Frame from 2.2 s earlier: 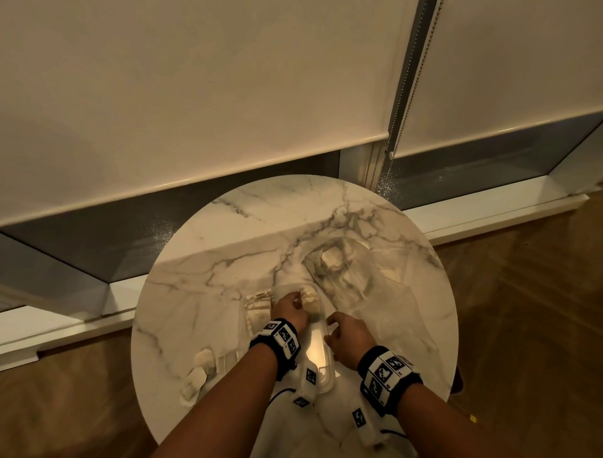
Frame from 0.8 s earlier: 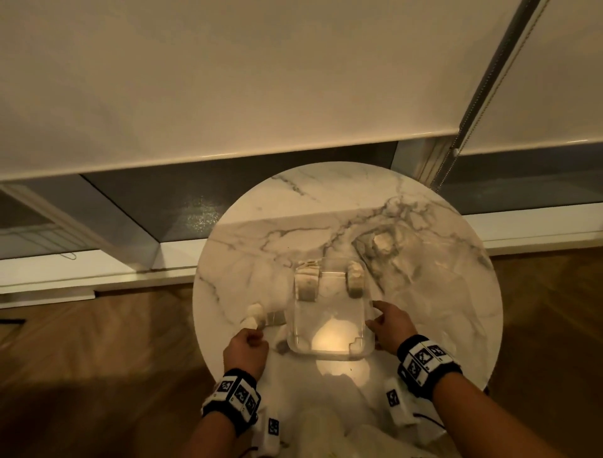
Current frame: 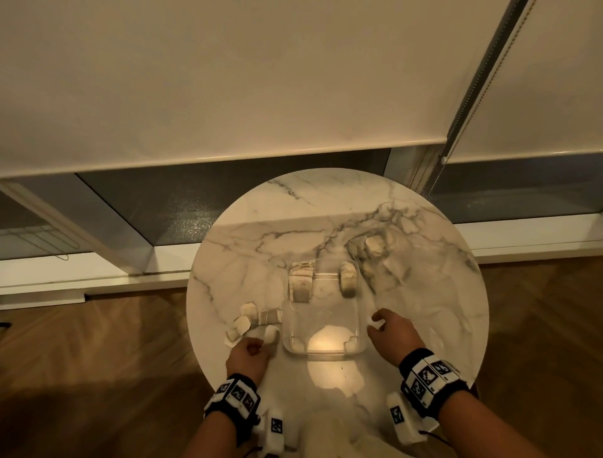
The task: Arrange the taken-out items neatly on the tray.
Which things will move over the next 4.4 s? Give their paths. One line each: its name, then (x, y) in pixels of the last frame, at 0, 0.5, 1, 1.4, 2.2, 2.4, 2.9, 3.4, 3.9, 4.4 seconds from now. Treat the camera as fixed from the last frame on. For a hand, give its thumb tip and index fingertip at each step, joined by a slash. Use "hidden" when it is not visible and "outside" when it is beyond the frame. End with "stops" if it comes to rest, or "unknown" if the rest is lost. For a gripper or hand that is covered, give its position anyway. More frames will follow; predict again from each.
small white tea bag: (270, 333) (304, 311) (320, 313) (321, 317) (346, 297) (350, 290) (350, 285) (347, 288) stops
left hand: (272, 346)/(264, 347) (298, 323)/(294, 315) (318, 317)/(312, 303) (313, 307)/(315, 303) (344, 296)/(345, 293) (346, 289)/(348, 288) (346, 284)/(347, 282) (338, 289)/(336, 286) (353, 286)/(339, 277) (349, 280)/(351, 277)
right hand: (369, 326)/(373, 319) (319, 301)/(318, 294) (326, 310)/(330, 313) (343, 304)/(343, 301) (364, 316)/(363, 304) stops

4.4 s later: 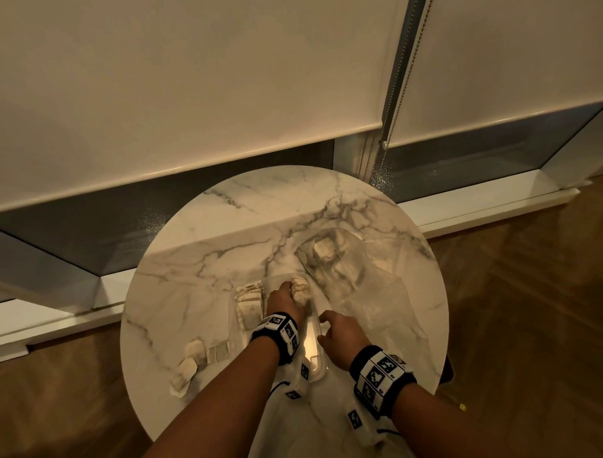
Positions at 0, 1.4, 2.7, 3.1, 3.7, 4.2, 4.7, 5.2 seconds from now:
small white tea bag: (187, 367) (182, 371) (262, 338) (287, 335) (286, 324) (299, 313) (303, 306) (302, 305)
left hand: (301, 295)/(303, 290) (192, 393)/(180, 378) (251, 353)/(257, 347) (277, 349)/(279, 341) (289, 320)/(286, 321) (291, 314)/(296, 313) (294, 308)/(294, 304) (294, 304)/(294, 300)
right hand: (320, 333)/(319, 318) (320, 338)/(316, 322) (277, 328)/(274, 319) (291, 324)/(293, 325) (314, 325)/(320, 308) (316, 334)/(317, 319) stops

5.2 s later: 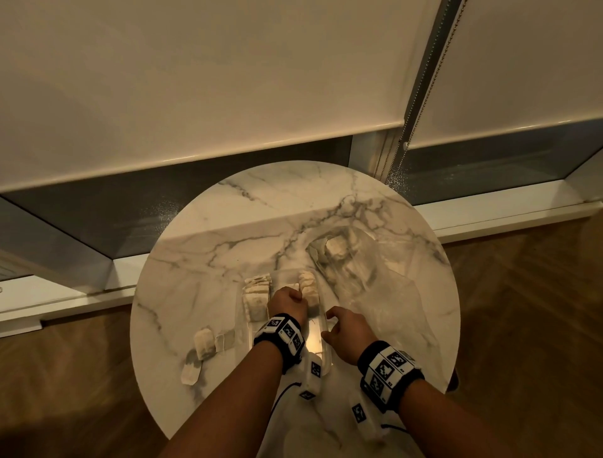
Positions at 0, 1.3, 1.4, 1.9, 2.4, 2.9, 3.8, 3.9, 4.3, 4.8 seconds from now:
small white tea bag: (190, 373) (190, 373) (190, 373) (190, 373) (192, 374) (196, 376) (200, 378) (201, 372) (226, 343) (281, 345)
left hand: (302, 299)/(303, 296) (304, 297)/(294, 280) (302, 297)/(296, 287) (243, 333)/(240, 334) (200, 377)/(187, 373) (194, 387)/(200, 384) (199, 385)/(197, 382) (197, 376)/(193, 375) (215, 355)/(218, 354) (261, 335)/(277, 346)
right hand: (323, 330)/(326, 315) (322, 331)/(324, 315) (323, 330)/(325, 313) (325, 343)/(328, 329) (327, 348)/(328, 335) (325, 359)/(328, 340) (327, 366)/(329, 341) (330, 358)/(331, 340) (323, 332)/(335, 329) (288, 344)/(287, 340)

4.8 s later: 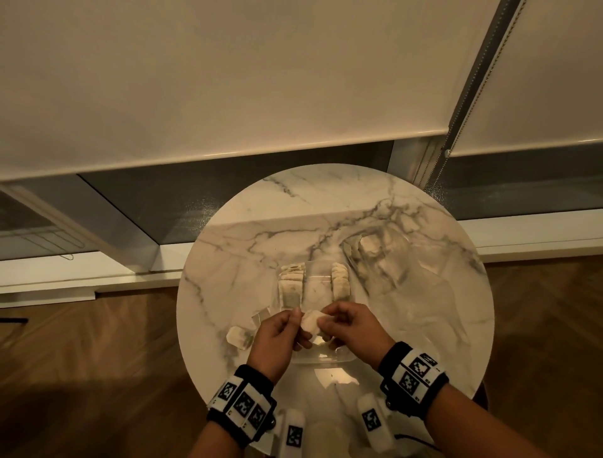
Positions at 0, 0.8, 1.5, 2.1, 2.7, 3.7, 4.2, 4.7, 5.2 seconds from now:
small white tea bag: (313, 322) (333, 303) (342, 294) stops
small white tea bag: (238, 337) (238, 337) (238, 337) (238, 337) (238, 337) (238, 337) (238, 337) (223, 336) (218, 339)
left hand: (296, 310)/(309, 323) (329, 299)/(329, 300) (336, 290)/(334, 290) (343, 304)/(328, 286) (345, 294)/(333, 276) (321, 291)/(315, 283) (235, 343)/(231, 339) (244, 338)/(230, 329) (240, 338)/(230, 334)
right hand: (319, 322)/(319, 318) (355, 319)/(356, 304) (353, 319)/(354, 305) (351, 317)/(352, 304) (351, 317)/(352, 305) (352, 317)/(354, 304) (346, 342)/(355, 321) stops

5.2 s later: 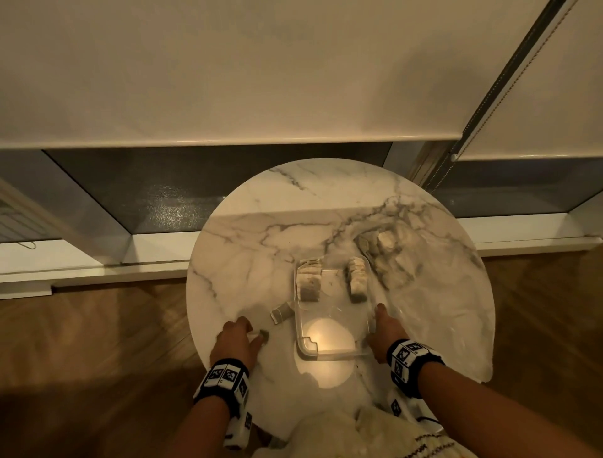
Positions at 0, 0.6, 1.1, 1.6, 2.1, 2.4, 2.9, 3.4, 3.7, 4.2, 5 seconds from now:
small white tea bag: (256, 334) (274, 306) (346, 301) (358, 299) (358, 298) (359, 298) (359, 295) stops
left hand: (264, 333)/(251, 329) (268, 308)/(273, 300) (345, 293)/(347, 291) (356, 293)/(357, 292) (364, 303)/(353, 291) (367, 306)/(349, 277) (366, 291)/(352, 270) (366, 297)/(350, 274) (359, 291)/(349, 278) (280, 309)/(272, 304) (269, 325)/(266, 325)

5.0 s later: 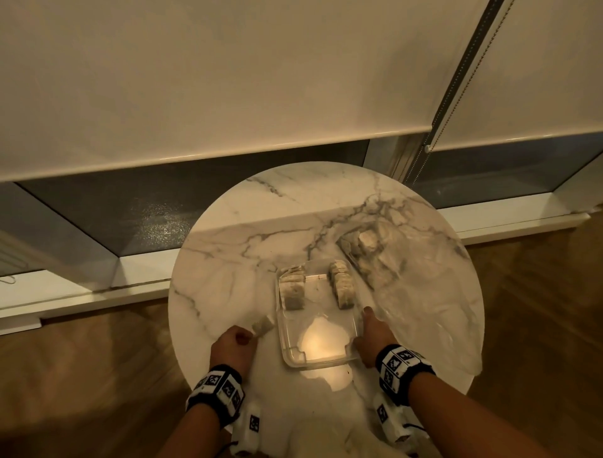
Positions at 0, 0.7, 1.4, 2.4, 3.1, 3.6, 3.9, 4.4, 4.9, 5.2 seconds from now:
flat pale tea bag: (263, 326) (259, 327) (273, 307) (309, 303) (284, 303) (285, 300) (285, 302) (285, 296) stops
left hand: (255, 339)/(252, 339) (259, 325)/(253, 329) (272, 314)/(273, 309) (270, 326)/(262, 315) (276, 329)/(269, 319) stops
right hand: (354, 339)/(361, 319) (348, 342)/(355, 323) (342, 299)/(349, 297) (306, 297)/(308, 298) (289, 295)/(288, 295) (287, 309)/(303, 291) (288, 316)/(295, 310) (289, 307)/(299, 299) (285, 307)/(303, 287) (278, 300)/(297, 277)

